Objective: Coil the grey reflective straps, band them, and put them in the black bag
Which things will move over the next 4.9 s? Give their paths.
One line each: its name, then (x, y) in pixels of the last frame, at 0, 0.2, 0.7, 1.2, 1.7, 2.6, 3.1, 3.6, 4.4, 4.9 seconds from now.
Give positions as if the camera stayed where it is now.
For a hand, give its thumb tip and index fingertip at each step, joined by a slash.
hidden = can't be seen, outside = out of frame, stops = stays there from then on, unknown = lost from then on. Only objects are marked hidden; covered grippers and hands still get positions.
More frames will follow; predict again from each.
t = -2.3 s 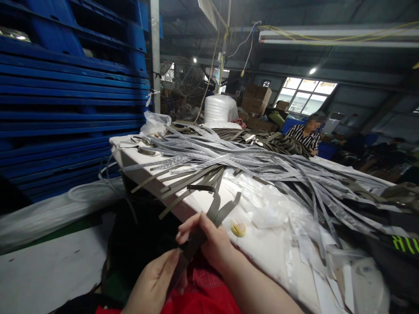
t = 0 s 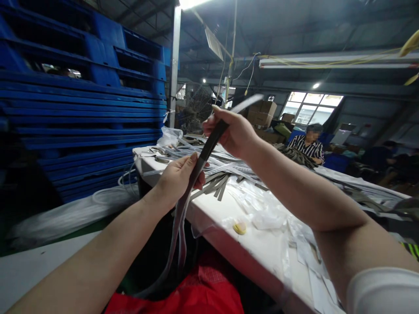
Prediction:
grey strap in clear sleeve: (181, 209) (182, 210) (183, 197) (186, 187) (190, 190) (200, 185) (203, 187) (186, 183) (195, 143) (198, 135)
grey strap in clear sleeve: (184, 214) (185, 214) (186, 199) (190, 186) (193, 190) (203, 185) (207, 187) (190, 182) (198, 142) (199, 135)
left hand: (202, 151)/(207, 166) (202, 155)/(207, 168) (210, 117)/(215, 139) (215, 93)/(221, 123) (218, 103)/(223, 130) (218, 88)/(231, 97) (220, 121)/(228, 140) (227, 27)/(238, 52) (229, 44)/(232, 64) (223, 41)/(226, 58)
right hand: (209, 110)/(204, 127) (211, 102)/(205, 125) (221, 75)/(197, 109) (210, 77)/(187, 112) (236, 54)/(211, 84) (225, 57)/(201, 99) (230, 87)/(211, 108) outside/(216, 49) (254, 3)/(254, 11) (232, 17)/(224, 43)

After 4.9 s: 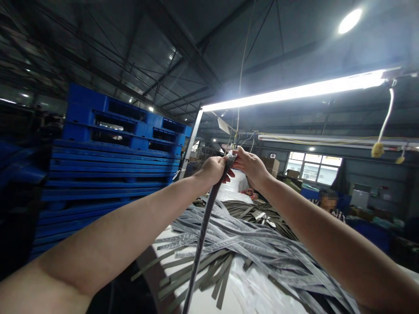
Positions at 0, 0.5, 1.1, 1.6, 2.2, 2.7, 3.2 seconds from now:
grey strap in clear sleeve: (203, 231) (177, 250) (165, 258) (135, 268) (156, 273) (176, 235) (202, 247)
grey strap in clear sleeve: (204, 231) (180, 251) (169, 260) (172, 261) (175, 270) (266, 218) hidden
left hand: (229, 155)/(232, 166) (202, 158)/(208, 168) (182, 189)/(187, 194) (177, 195)/(176, 206) (192, 208)/(198, 213) (189, 169)/(192, 169) (224, 207)/(227, 212)
right hand: (235, 147)/(230, 156) (178, 226)/(183, 237) (174, 214)/(176, 236) (181, 216)/(181, 230) (193, 205)/(184, 222) unknown

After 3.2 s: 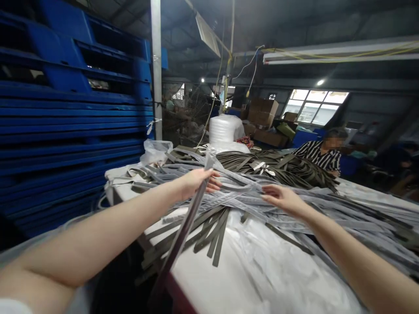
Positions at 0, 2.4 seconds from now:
grey strap in clear sleeve: (183, 231) outside
left hand: (215, 170)/(219, 177) outside

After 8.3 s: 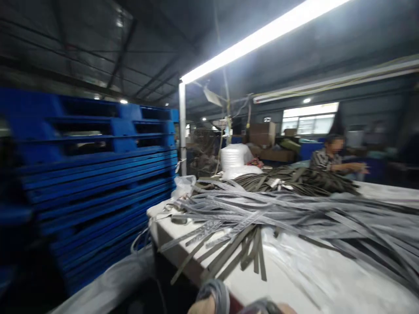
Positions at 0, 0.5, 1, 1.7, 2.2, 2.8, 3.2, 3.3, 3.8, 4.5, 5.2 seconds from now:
grey strap in clear sleeve: (215, 295) outside outside outside outside outside outside outside outside outside outside
left hand: (220, 297)/(223, 300) (263, 294)/outside outside outside outside outside outside outside outside outside outside

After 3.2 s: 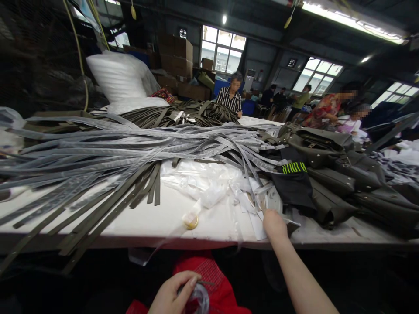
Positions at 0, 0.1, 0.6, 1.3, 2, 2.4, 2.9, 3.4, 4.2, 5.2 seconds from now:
grey strap in clear sleeve: (198, 298) (196, 301) outside (191, 307) (189, 310) outside outside outside (175, 305) outside
tan cardboard strip: (266, 203) (265, 206) (232, 217) (263, 199) stops
tan paper band: hidden hidden hidden hidden hidden (246, 210) (246, 212) (223, 268) (188, 309) (177, 291)
left hand: (197, 278)/(201, 281) (195, 279)/(200, 281) (192, 280)/(196, 290) (194, 276)/(196, 286) (192, 277)/(195, 286) (188, 280)/(192, 290) (189, 280)/(194, 288) (202, 290)/(206, 295) (170, 273)/(180, 277) (178, 295)/(186, 293)
right hand: (271, 215)/(266, 218) (274, 216)/(269, 220) (252, 229)/(245, 221) (251, 217)/(249, 217) (243, 207)/(245, 207) (253, 217)/(252, 220) (251, 219)/(250, 225) (236, 263)/(243, 275) (206, 302)/(197, 298) (193, 304)/(188, 285)

